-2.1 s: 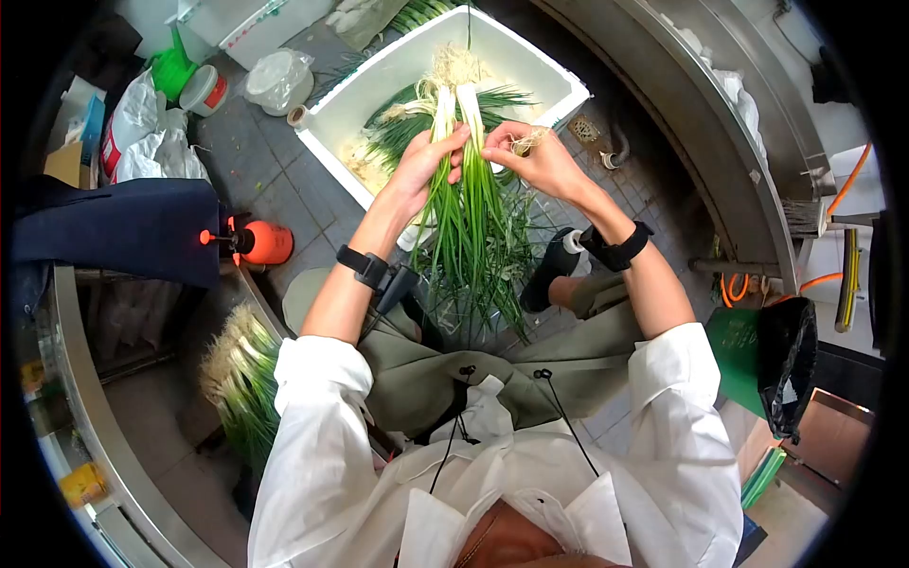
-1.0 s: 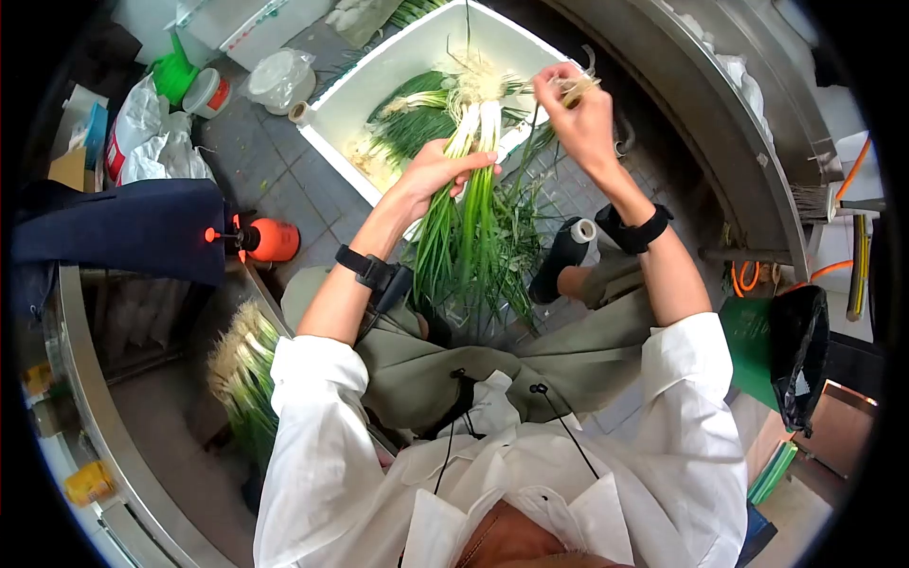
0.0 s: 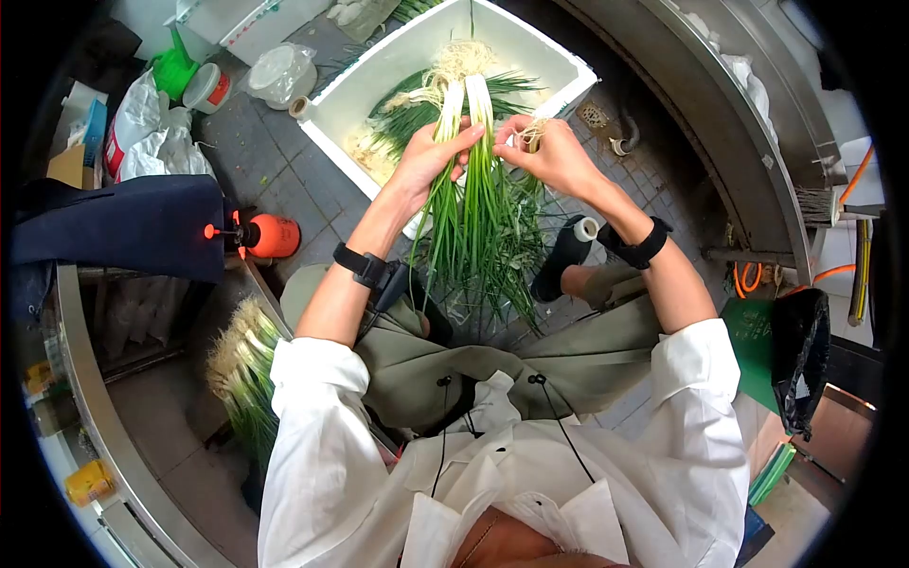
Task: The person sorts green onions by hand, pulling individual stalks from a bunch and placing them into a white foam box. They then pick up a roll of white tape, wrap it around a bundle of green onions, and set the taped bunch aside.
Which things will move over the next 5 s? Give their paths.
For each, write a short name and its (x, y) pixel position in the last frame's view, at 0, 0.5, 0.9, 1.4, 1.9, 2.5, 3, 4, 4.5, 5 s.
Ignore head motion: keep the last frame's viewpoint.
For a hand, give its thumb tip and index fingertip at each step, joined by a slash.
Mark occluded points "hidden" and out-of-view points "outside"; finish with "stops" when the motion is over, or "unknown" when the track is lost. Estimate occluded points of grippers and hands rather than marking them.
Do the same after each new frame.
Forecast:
small handful of thin green onions: (531, 162) (533, 166) (545, 140) (580, 143) (537, 160) (545, 155) (538, 152) (535, 160) (528, 156) (538, 151)
left hand: (484, 124)/(479, 128) (494, 142)/(486, 145) (499, 166)/(486, 155) (472, 136)/(478, 130) (483, 133)/(479, 132) (482, 133)/(477, 126) (496, 137)/(489, 135) (483, 134)/(484, 131) (482, 137)/(481, 134) (486, 137)/(481, 119)
right hand: (497, 147)/(506, 141) (500, 149)/(502, 143) (521, 107)/(523, 104) (552, 116)/(560, 121) (498, 140)/(507, 139) (506, 137)/(514, 143) (499, 131)/(515, 132) (506, 124)/(515, 114) (495, 135)/(508, 122) (502, 132)/(495, 141)

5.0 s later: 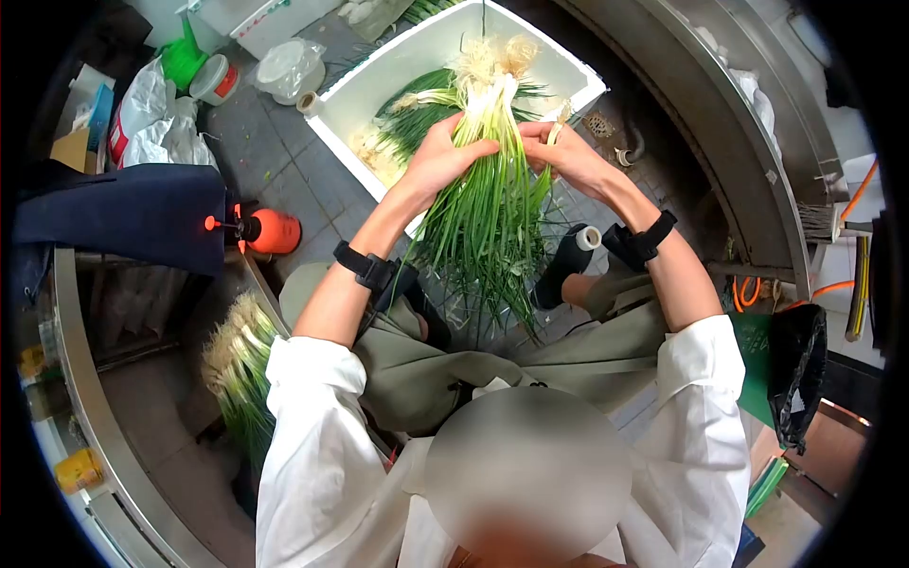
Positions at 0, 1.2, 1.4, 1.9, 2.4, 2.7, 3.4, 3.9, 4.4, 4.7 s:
small handful of thin green onions: (548, 156) (549, 156) (549, 155) (528, 162) (526, 161) (531, 155) (601, 128) (530, 163) (527, 159) (549, 136)
left hand: (497, 140)/(492, 122) (496, 137)/(498, 125) (499, 132)/(496, 123) (491, 121)/(485, 121) (492, 125)/(488, 127) (492, 126)/(488, 129) (487, 147)/(482, 148) (483, 138)/(481, 140) (488, 147)/(483, 135) (493, 153)/(487, 145)
right hand: (513, 136)/(506, 145) (513, 129)/(504, 135) (514, 127)/(508, 132) (497, 144)/(515, 138) (510, 145)/(519, 126) (508, 137)/(517, 124) (588, 85)/(592, 92) (500, 153)/(511, 139) (504, 148)/(507, 136) (537, 99)/(545, 97)

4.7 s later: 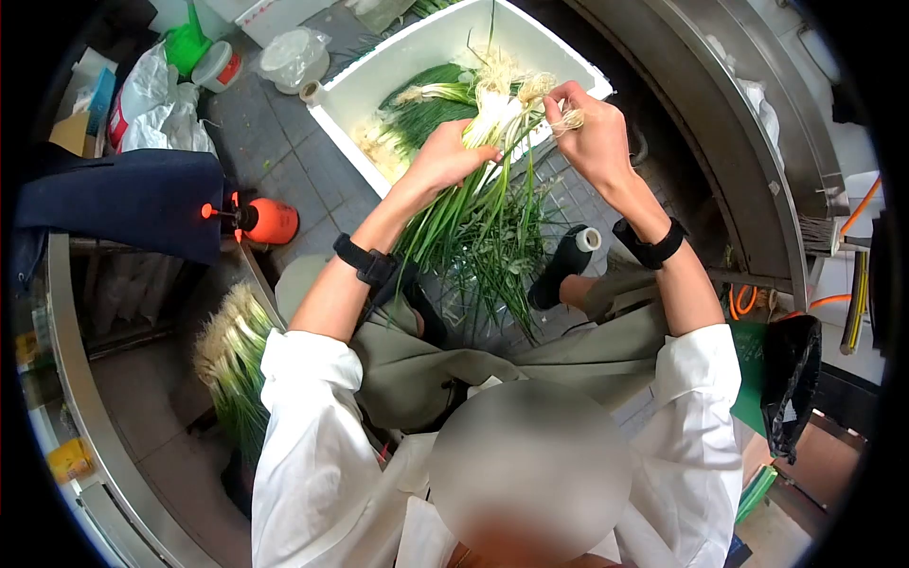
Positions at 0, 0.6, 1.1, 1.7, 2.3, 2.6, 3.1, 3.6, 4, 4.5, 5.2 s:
large bunch of green onions: (476, 162) (454, 152) (456, 147) (467, 162) (453, 152) (438, 138) (434, 130) (432, 125) (468, 148) (479, 160) (475, 159)
small handful of thin green onions: (558, 136) (611, 119) (553, 143) (549, 148) (583, 166) (580, 200) (577, 179) (590, 160) (579, 143) (542, 154) (552, 148)
left hand: (500, 150)/(494, 142) (476, 143)/(469, 136) (474, 135)/(467, 124) (482, 156)/(469, 136) (478, 155)/(467, 138) (469, 122)/(461, 114) (452, 111)/(461, 101) (448, 106)/(460, 94) (494, 134)/(500, 123) (506, 150)/(502, 146) (509, 137)/(508, 145)
right hand: (548, 98)/(556, 97) (598, 78)/(606, 76) (517, 133)/(539, 125) (531, 141)/(538, 134) (558, 143)/(573, 147) (546, 212)/(560, 186) (546, 179)/(562, 163) (569, 170)/(580, 154) (536, 111)/(536, 110) (510, 141)/(521, 132) (550, 109)/(552, 98)

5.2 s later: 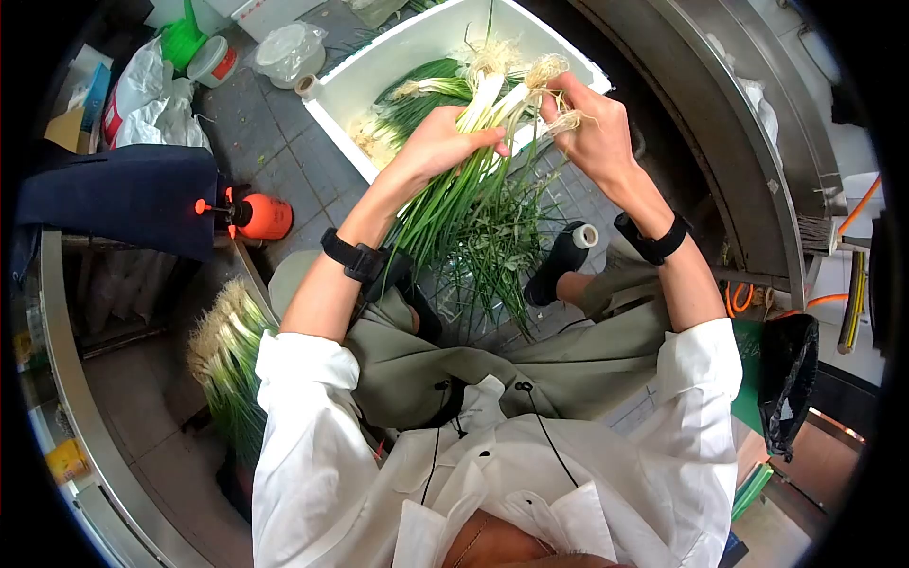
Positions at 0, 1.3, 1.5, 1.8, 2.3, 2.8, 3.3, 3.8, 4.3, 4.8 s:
large bunch of green onions: (473, 151) (451, 123) (474, 131) (484, 145) (490, 144) (494, 147) (493, 143) (489, 143) (484, 141) (473, 147)
small handful of thin green onions: (551, 139) (579, 137) (575, 128) (551, 140) (554, 145) (554, 144) (564, 145) (565, 143) (569, 142) (557, 132)
left hand: (507, 128)/(506, 136) (475, 106)/(464, 90) (498, 128)/(483, 114) (505, 118)/(496, 114) (515, 120)/(502, 103) (529, 141)/(512, 111) (515, 118)/(501, 106) (520, 118)/(507, 105) (516, 115)/(507, 114) (501, 113)/(493, 112)
right hand: (549, 100)/(552, 89) (547, 119)/(552, 110) (544, 95)/(534, 95) (504, 127)/(512, 125) (518, 109)/(520, 131) (508, 119)/(528, 119) (521, 115)/(520, 116) (523, 109)/(539, 113) (526, 109)/(530, 112) (516, 102)/(532, 91)

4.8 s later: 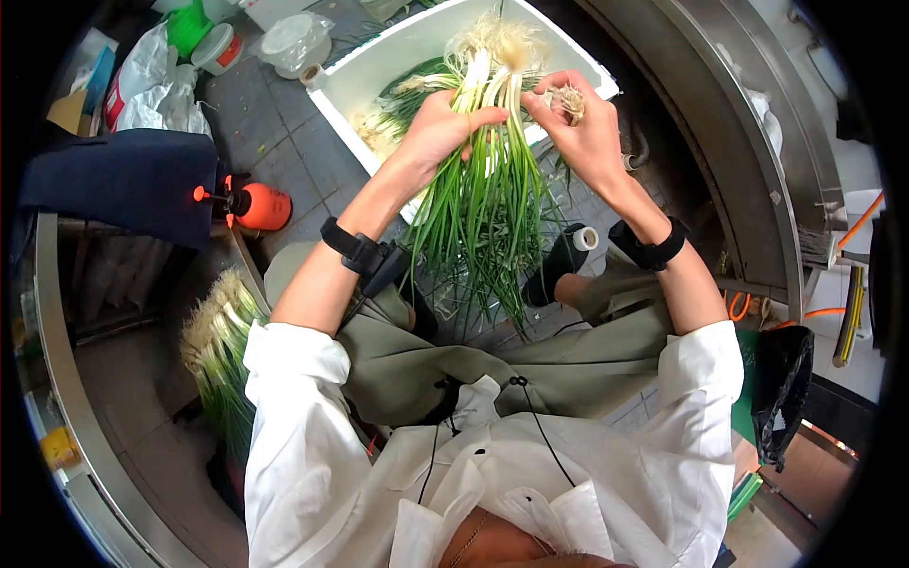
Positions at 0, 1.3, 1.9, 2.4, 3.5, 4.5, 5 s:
small handful of thin green onions: (565, 131) (550, 119) (607, 109) (601, 160) (571, 137) (558, 133) (562, 135)
left hand: (510, 109)/(501, 107) (521, 124)/(519, 123) (510, 126)/(499, 127) (499, 112)/(494, 107) (513, 110)/(507, 102) (533, 123)/(514, 101) (524, 120)/(514, 101)
right hand: (526, 99)/(542, 89) (530, 87)/(541, 75) (580, 68)/(583, 68) (571, 140)/(568, 130) (529, 104)/(526, 98) (528, 97)/(540, 87) (527, 99)/(536, 79)

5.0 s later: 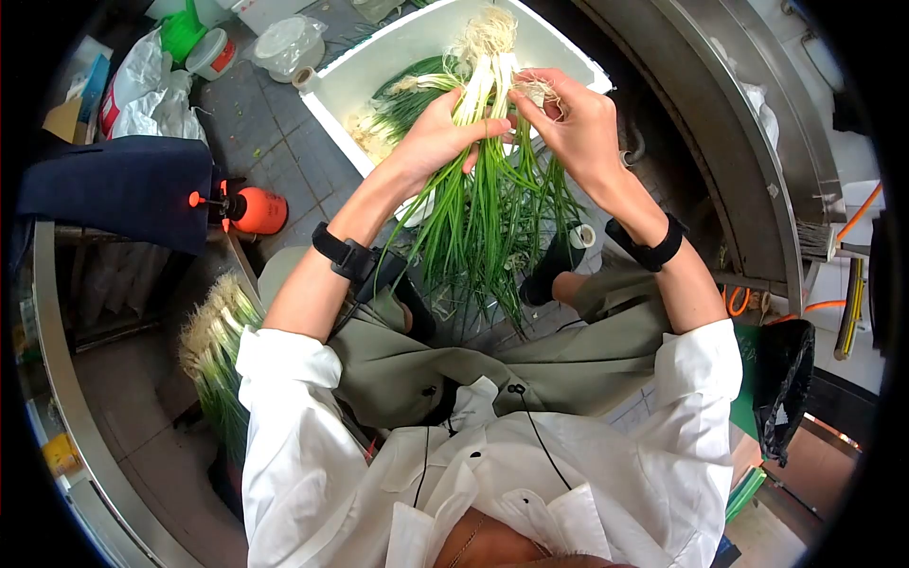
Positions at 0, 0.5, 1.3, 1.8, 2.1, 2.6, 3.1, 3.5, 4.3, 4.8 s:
large bunch of green onions: (479, 142) (485, 144) (468, 139) (484, 145) (483, 137) (476, 123) (478, 144) (467, 142) (473, 150) (476, 145)
small handful of thin green onions: (551, 131) (558, 125) (590, 173) (553, 142) (580, 137) (555, 145) (542, 146) (551, 129) hidden hidden
left hand: (512, 115)/(503, 98) (514, 129)/(505, 106) (486, 97)/(498, 107) (498, 140)/(515, 117) (479, 102)/(491, 78) (514, 103)/(503, 85) (519, 137)/(513, 107) (502, 101)/(498, 98) (503, 111)/(509, 107) (500, 107)/(503, 106)
right hand: (515, 94)/(524, 74) (536, 87)/(543, 68) (557, 144)/(564, 131) (515, 108)/(517, 113) (549, 91)/(544, 95) (520, 102)/(513, 104) (500, 101)/(500, 107) (533, 80)/(530, 85) (542, 89)/(530, 84) (530, 99)/(526, 98)

